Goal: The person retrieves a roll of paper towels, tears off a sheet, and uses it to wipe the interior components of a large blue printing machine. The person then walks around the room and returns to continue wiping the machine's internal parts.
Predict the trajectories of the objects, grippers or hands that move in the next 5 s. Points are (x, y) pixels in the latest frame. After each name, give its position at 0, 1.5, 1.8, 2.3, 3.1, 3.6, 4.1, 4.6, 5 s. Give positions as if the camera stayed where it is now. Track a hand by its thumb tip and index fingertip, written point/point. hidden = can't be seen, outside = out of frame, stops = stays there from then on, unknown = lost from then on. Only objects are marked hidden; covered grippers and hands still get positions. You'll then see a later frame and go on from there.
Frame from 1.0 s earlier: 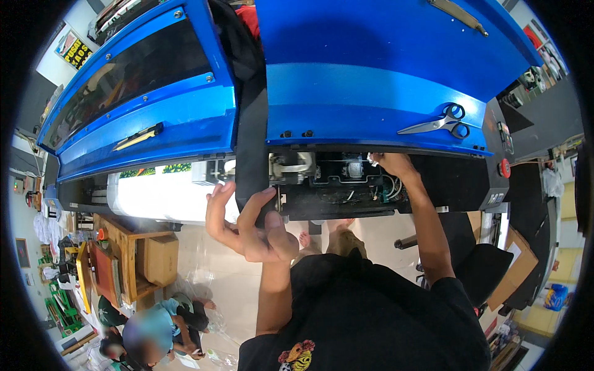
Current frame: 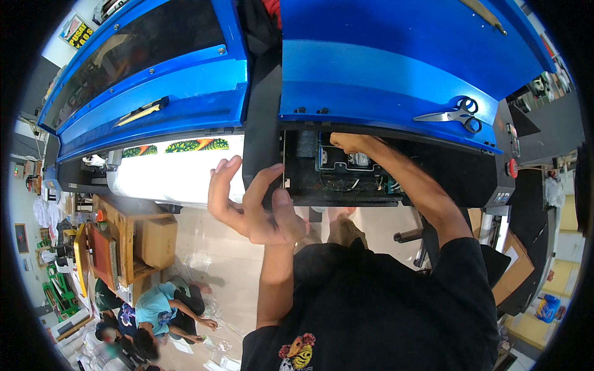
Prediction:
crumpled white paper towel: hidden hidden hidden hidden (363, 158) (371, 153) (381, 152) (358, 152) hidden
left hand: (276, 192)/(271, 167) (270, 195)/(259, 176) (260, 199)/(251, 174) (265, 195)/(254, 173) (267, 194)/(259, 172) (272, 193)/(264, 171) stops
right hand: (350, 150)/(343, 151) (370, 157)/(372, 147) (369, 155)/(373, 147) (372, 152)/(372, 146) (366, 150)/(367, 141) (367, 149)/(372, 142) (374, 145)/(373, 144) (361, 147)/(363, 140) (345, 159)/(342, 150)

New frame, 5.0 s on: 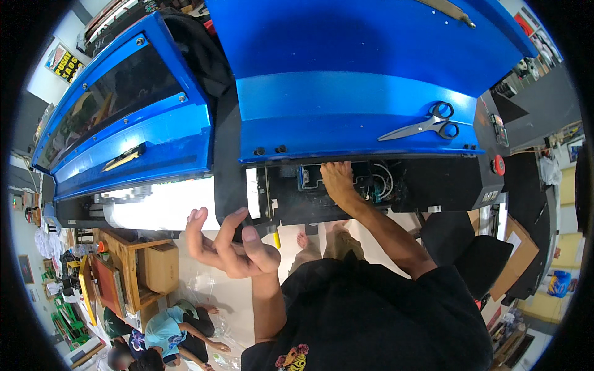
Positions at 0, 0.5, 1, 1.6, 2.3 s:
left hand: (245, 230)/(237, 210) (245, 231)/(241, 212) (248, 235)/(243, 212) (235, 281)/(235, 238) (246, 270)/(238, 236)
right hand: (328, 174)/(326, 165) (345, 147)/(345, 140) (350, 154)/(353, 149) (363, 150)/(368, 148) (317, 167)/(316, 164)

